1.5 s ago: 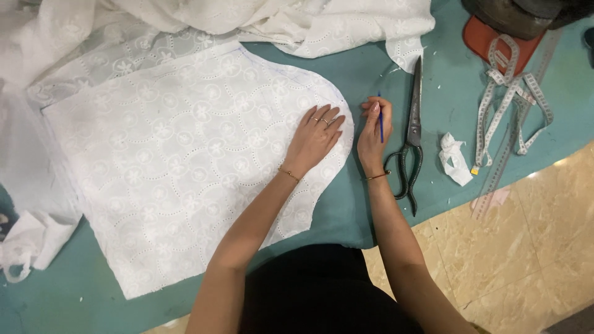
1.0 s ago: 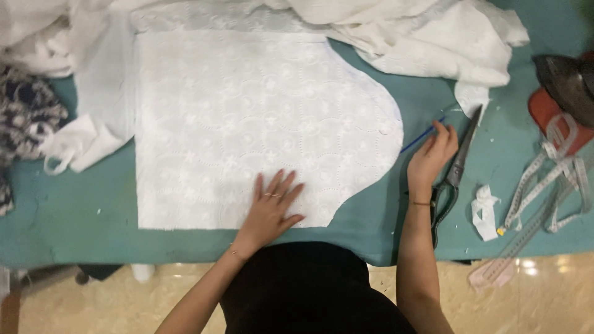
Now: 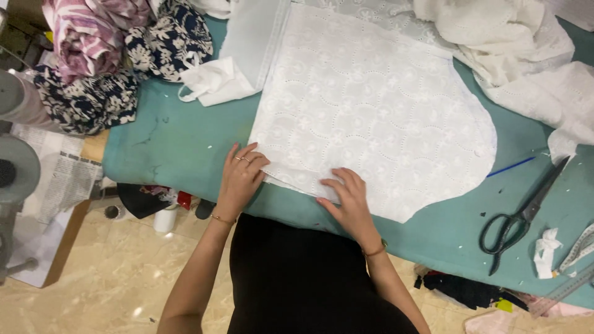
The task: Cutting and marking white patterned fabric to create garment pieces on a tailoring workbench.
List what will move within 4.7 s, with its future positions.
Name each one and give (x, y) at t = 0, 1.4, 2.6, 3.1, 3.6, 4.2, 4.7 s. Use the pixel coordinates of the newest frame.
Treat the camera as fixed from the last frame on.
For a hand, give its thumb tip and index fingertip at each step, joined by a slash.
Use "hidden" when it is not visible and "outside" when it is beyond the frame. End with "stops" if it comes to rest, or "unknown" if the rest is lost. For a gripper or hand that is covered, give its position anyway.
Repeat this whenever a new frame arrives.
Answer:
large black tailor's scissors: (528, 213) (528, 213) (528, 213) (528, 213) (528, 213) (528, 213) (498, 203)
white embroidered sleeve piece: (367, 116) (377, 56) (465, 132) stops
white embroidered sleeve piece: hidden (336, 153) (368, 98) (351, 107) (354, 123) stops
left hand: (265, 172)/(268, 163) (238, 107)/(243, 103) (266, 29)/(272, 31) (286, 38)/(282, 38) (279, 85)/(279, 63) (315, 154)/(319, 123) (393, 249)/(407, 226)
right hand: (318, 200)/(325, 182) (332, 146)/(350, 124) (428, 115)/(448, 107) (369, 196)/(369, 187) (370, 206)/(385, 193) (366, 243)/(390, 231) (471, 235)/(495, 223)

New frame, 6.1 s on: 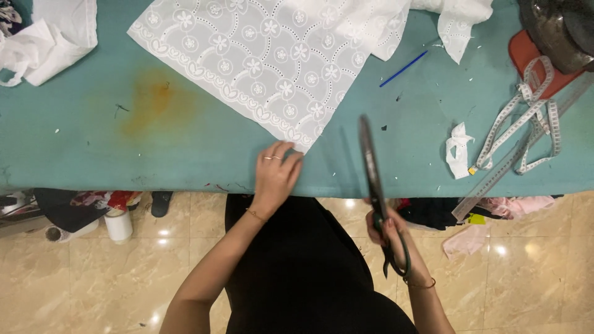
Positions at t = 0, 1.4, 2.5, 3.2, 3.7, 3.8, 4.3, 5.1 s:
large black tailor's scissors: (378, 199) (344, 217) (376, 179) (380, 167) (380, 164) (380, 163) (383, 163) (358, 198)
white embroidered sleeve piece: (265, 60) (266, 67) (270, 67) (276, 65) (273, 66) stops
right hand: (388, 218)/(367, 199) (352, 229)/(338, 215) (390, 194)/(376, 177) (395, 183)/(383, 161) (394, 181)/(382, 159) (394, 181)/(383, 159) (397, 180)/(388, 159) (384, 205)/(360, 202)

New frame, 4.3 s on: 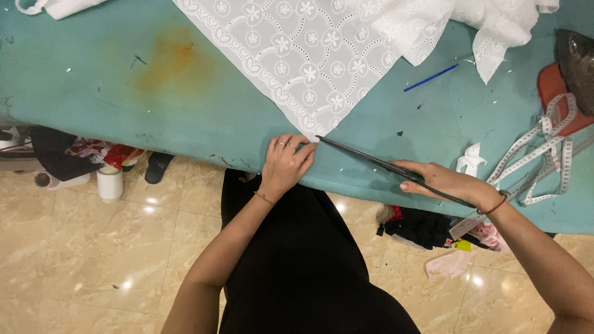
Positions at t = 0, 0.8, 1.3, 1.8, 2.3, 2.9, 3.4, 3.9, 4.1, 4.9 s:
large black tailor's scissors: (396, 170) (372, 200) (358, 213) (354, 211) (354, 211) (360, 210) (396, 166) (408, 136) stops
white embroidered sleeve piece: (297, 51) (295, 55) (294, 57) (292, 60) (291, 60) (295, 59) (308, 55) (313, 47) (318, 47) (316, 43)
right hand: (401, 189)/(393, 168) (387, 212)/(360, 205) (369, 224)/(347, 212) (361, 219)/(340, 211) (361, 221)/(340, 213) (370, 220)/(348, 213) (408, 182)/(389, 164) (422, 158)/(404, 133) stops

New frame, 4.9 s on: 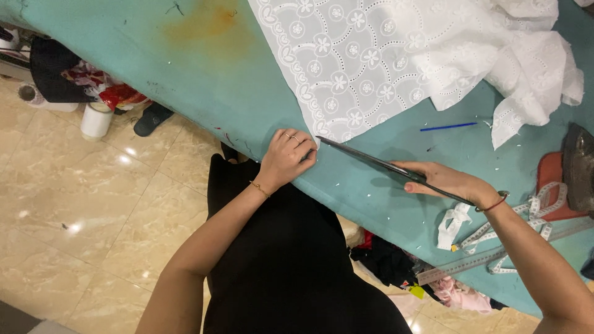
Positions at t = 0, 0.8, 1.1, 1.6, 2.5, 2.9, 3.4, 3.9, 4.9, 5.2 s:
large black tailor's scissors: (395, 169) (387, 183) (385, 184) (380, 200) (353, 211) (348, 217) (329, 231) (315, 219) (309, 218) (309, 217)
white embroidered sleeve piece: (343, 54) (339, 56) (336, 57) (343, 60) (340, 71) (338, 73) (330, 71) (316, 67) stops
left hand: (313, 151)/(311, 149) (315, 153)/(313, 150) (314, 153)/(313, 150) (311, 153)/(311, 149) (310, 157)/(309, 153) (305, 156)/(306, 151) (293, 154)/(294, 150) (288, 158)/(289, 154) stops
right hand: (403, 191)/(392, 165) (390, 200)/(378, 185) (387, 201)/(378, 184) (389, 210)/(368, 206) (354, 220)/(342, 220) (347, 226)/(338, 227) (334, 240)/(314, 237) (317, 227)/(300, 225) (311, 226)/(292, 224) (309, 225)/(292, 224)

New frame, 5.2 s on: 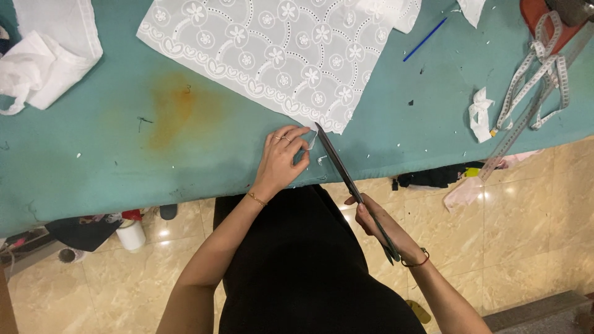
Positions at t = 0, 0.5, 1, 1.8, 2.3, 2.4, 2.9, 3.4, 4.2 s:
large black tailor's scissors: (355, 194) (352, 196) (352, 202) (351, 206) (353, 205) (352, 205) (361, 200) (391, 170) (405, 155)
white embroidered sleeve piece: (274, 51) (275, 52) (277, 58) (276, 58) (276, 59) (276, 59) (280, 59) (290, 51) (302, 51)
right hand: (360, 203)/(345, 205) (356, 206)/(343, 208) (358, 212)/(340, 213) (357, 215)/(340, 216) (359, 214)/(340, 217) (359, 214)/(341, 218) (371, 211)/(350, 213) (398, 182)/(382, 179) (412, 167)/(399, 167)

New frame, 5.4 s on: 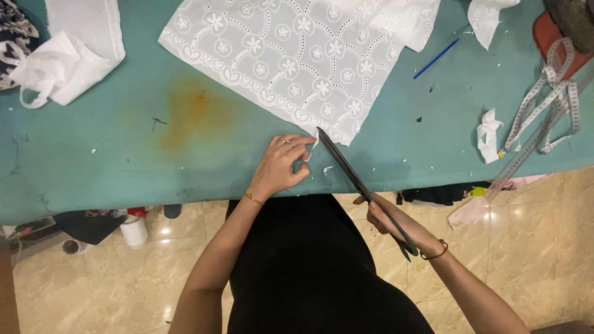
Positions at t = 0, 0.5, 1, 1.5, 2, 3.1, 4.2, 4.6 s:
large black tailor's scissors: (365, 193) (359, 196) (357, 196) (357, 196) (356, 196) (355, 199) (354, 203) (370, 186)
left hand: (302, 163)/(299, 161) (302, 164)/(298, 161) (302, 163)/(298, 160) (300, 162)/(295, 159) (299, 163)/(294, 160) (319, 149)/(312, 134) stops
right hand: (370, 201)/(355, 203) (361, 207)/(349, 207) (362, 205)/(347, 208) (362, 206)/(348, 210) (362, 206)/(347, 211) (363, 207)/(344, 213) (361, 209)/(342, 217) (379, 194)/(360, 201)

